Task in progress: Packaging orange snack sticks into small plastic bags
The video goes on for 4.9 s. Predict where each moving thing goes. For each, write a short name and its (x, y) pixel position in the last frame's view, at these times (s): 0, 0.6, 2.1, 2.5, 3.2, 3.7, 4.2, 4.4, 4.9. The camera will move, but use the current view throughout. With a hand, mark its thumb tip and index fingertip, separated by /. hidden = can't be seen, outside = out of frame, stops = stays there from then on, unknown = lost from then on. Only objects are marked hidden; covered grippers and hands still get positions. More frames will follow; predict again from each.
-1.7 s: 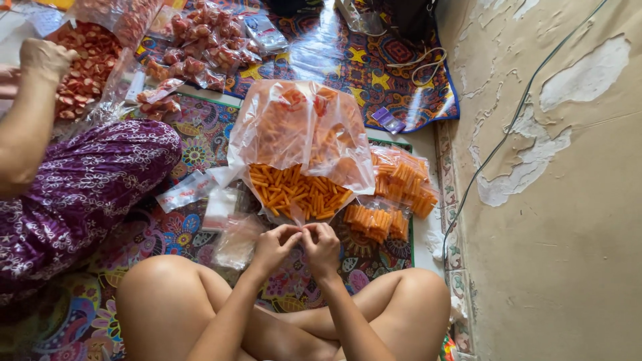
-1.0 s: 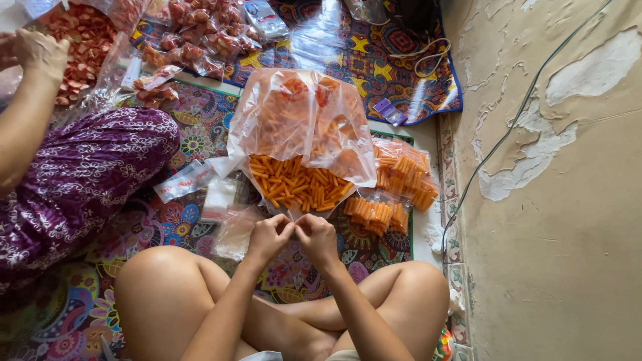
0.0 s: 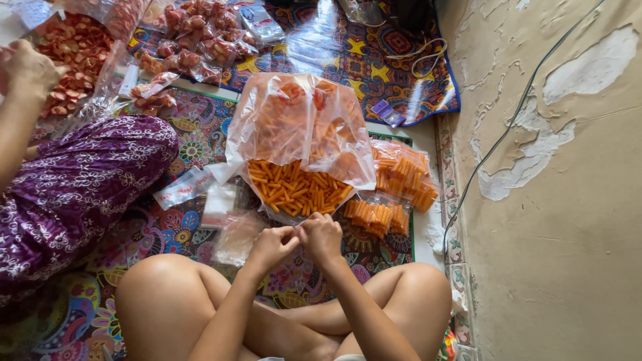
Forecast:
small clear zip bag: (297, 235) (286, 246) (278, 230) (280, 231) (269, 228) (276, 234) (277, 229) (274, 230) (268, 231)
orange snack stick: hidden hidden (287, 217) (278, 236) (270, 234) (273, 242) (272, 237) (270, 240) (265, 239)
orange snack stick: hidden hidden hidden hidden hidden (290, 211) (278, 233) (275, 236) (269, 236)
left hand: (301, 240)/(295, 244) (299, 223)/(308, 229) (278, 205)/(295, 217) (280, 207)/(293, 219) (271, 200)/(284, 210) (277, 201)/(289, 221) (276, 196)/(294, 210) (276, 197)/(294, 212) (266, 198)/(284, 212)
right hand: (299, 231)/(302, 231) (296, 247)/(295, 239) (293, 210)/(290, 207) (307, 218)/(284, 222) (293, 194)/(296, 187) (301, 206)/(295, 202) (285, 202)/(285, 212) (282, 202)/(278, 222) (288, 194)/(288, 190)

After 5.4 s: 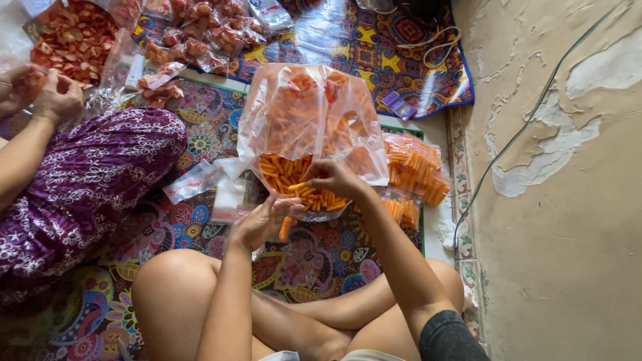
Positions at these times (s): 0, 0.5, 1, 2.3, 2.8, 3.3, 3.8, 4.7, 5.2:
small clear zip bag: (287, 222) (288, 222) (284, 219) (296, 232) (293, 228) (293, 226) (292, 223) stops
orange snack stick: (298, 187) (287, 211) (286, 225) hidden hidden hidden hidden hidden hidden
orange snack stick: hidden hidden hidden (305, 213) (290, 209) (288, 212) (283, 229) hidden hidden
left hand: (275, 188)/(301, 202) (277, 189)/(304, 200) (270, 186)/(297, 195) (295, 195)/(311, 225) (285, 193)/(308, 212) (282, 192)/(309, 208) (281, 185)/(302, 205) (274, 184)/(305, 195) (277, 186)/(307, 199)
right hand: (305, 187)/(303, 181) (288, 187)/(291, 194) (305, 179)/(305, 181) (313, 215)/(307, 205) (302, 203)/(301, 195) (291, 193)/(289, 193) (293, 185)/(285, 206) (332, 205)/(332, 204) (312, 179)/(309, 172)

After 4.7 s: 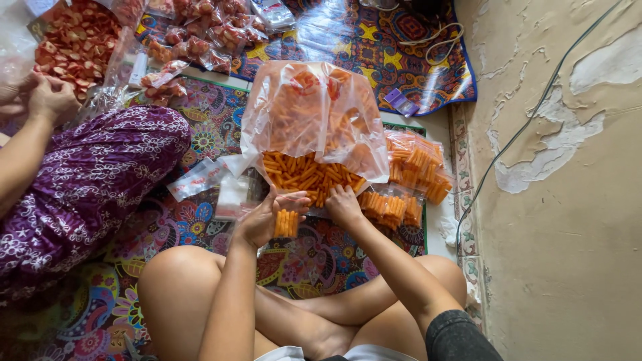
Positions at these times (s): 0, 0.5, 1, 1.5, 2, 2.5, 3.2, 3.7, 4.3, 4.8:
orange snack stick: hidden (307, 182) (283, 203) (279, 207) (277, 217) hidden hidden hidden hidden hidden
left hand: (274, 183)/(306, 194) (277, 185)/(308, 198) (278, 186)/(305, 197) (273, 186)/(301, 183) (276, 184)/(303, 183) (286, 191)/(309, 199) (284, 189)/(303, 188) (267, 181)/(303, 186) (261, 181)/(296, 187) (286, 187)/(313, 205)
right hand: (333, 204)/(333, 202) (312, 178)/(309, 171) (290, 198)/(288, 193) (289, 183)/(286, 191) (288, 188)/(281, 204) (295, 191)/(291, 189) (287, 208)/(285, 202) (308, 165)/(306, 170) (315, 189)/(316, 187) (303, 191)/(303, 185)

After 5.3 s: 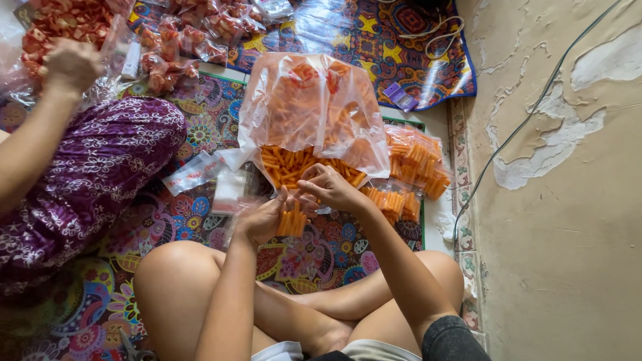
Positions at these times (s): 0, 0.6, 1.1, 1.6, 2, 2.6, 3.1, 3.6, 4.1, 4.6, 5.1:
small clear zip bag: (292, 218) (288, 204) (293, 209) (296, 216) (295, 217) (295, 215) (295, 214) (303, 211) (318, 206) (326, 209) (410, 186)
orange snack stick: hidden hidden hidden (304, 192) (296, 202) (297, 207) (295, 213) hidden hidden hidden hidden
left hand: (288, 182)/(310, 205) (267, 173)/(298, 179) (274, 178)/(304, 188) (290, 181)/(314, 202) (293, 181)/(313, 202) (289, 179)/(316, 199) (288, 178)/(308, 201) (281, 181)/(307, 191) (322, 202)/(324, 196) (325, 193)/(331, 194) (290, 178)/(301, 179)
right hand: (300, 184)/(299, 196) (321, 173)/(321, 174) (314, 184)/(315, 181) (307, 186)/(307, 180) (299, 189)/(300, 187) (301, 186)/(300, 191) (299, 185)/(299, 197) (306, 201)/(306, 200) (325, 197)/(325, 197) (326, 204)/(326, 201) (417, 181)/(417, 181)

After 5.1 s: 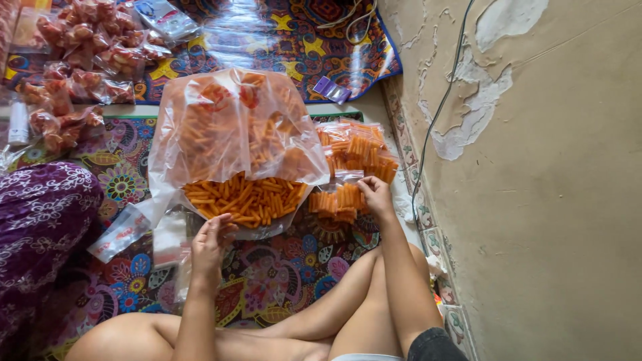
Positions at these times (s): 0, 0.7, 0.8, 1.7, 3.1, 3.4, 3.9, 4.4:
small clear zip bag: (350, 189) (351, 193) (351, 194) (348, 210) stops
small clear zip bag: hidden (193, 265) (202, 254) (183, 262) (256, 264) (257, 250) (252, 250) (249, 263)
left hand: (214, 220)/(229, 215) (209, 250)/(202, 243) (207, 250)/(201, 241) (223, 258)/(218, 254) (256, 260)/(262, 261) (256, 256)/(263, 259) (251, 253)/(245, 262) (247, 249)/(243, 248)
right hand: (358, 180)/(357, 180) (363, 190)/(368, 184) (361, 191)/(366, 185) (332, 208)/(328, 202) (253, 265)/(255, 262) (260, 261)/(262, 259) (256, 253)/(256, 259) (255, 271)/(257, 267)

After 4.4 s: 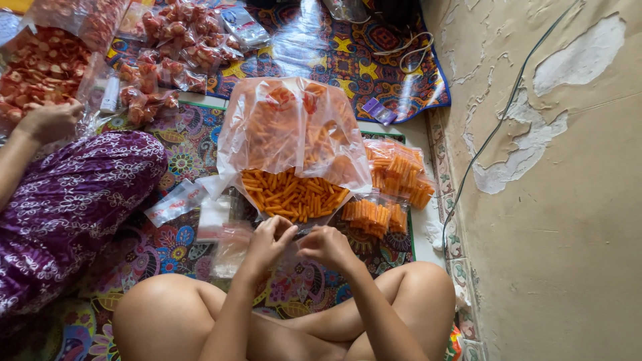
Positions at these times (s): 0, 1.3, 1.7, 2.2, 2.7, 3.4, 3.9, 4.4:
small clear zip bag: (295, 244) (276, 231) (279, 235) (282, 238) (282, 237) (265, 229) (261, 229) (269, 229)
orange snack stick: hidden hidden (299, 203) (288, 230) (281, 243) (264, 235) (261, 234) (268, 235)
left hand: (297, 230)/(292, 230) (267, 201)/(295, 212) (281, 211)/(302, 219) (288, 211)/(303, 221) (286, 209)/(303, 223) (257, 200)/(275, 205) (248, 199)/(270, 204) (256, 198)/(283, 205)
right hand: (297, 254)/(300, 250) (312, 193)/(310, 188) (304, 195)/(307, 189) (290, 222)/(290, 219) (288, 210)/(290, 231) (299, 193)/(299, 190) (281, 194)/(282, 195) (283, 182)/(283, 178)

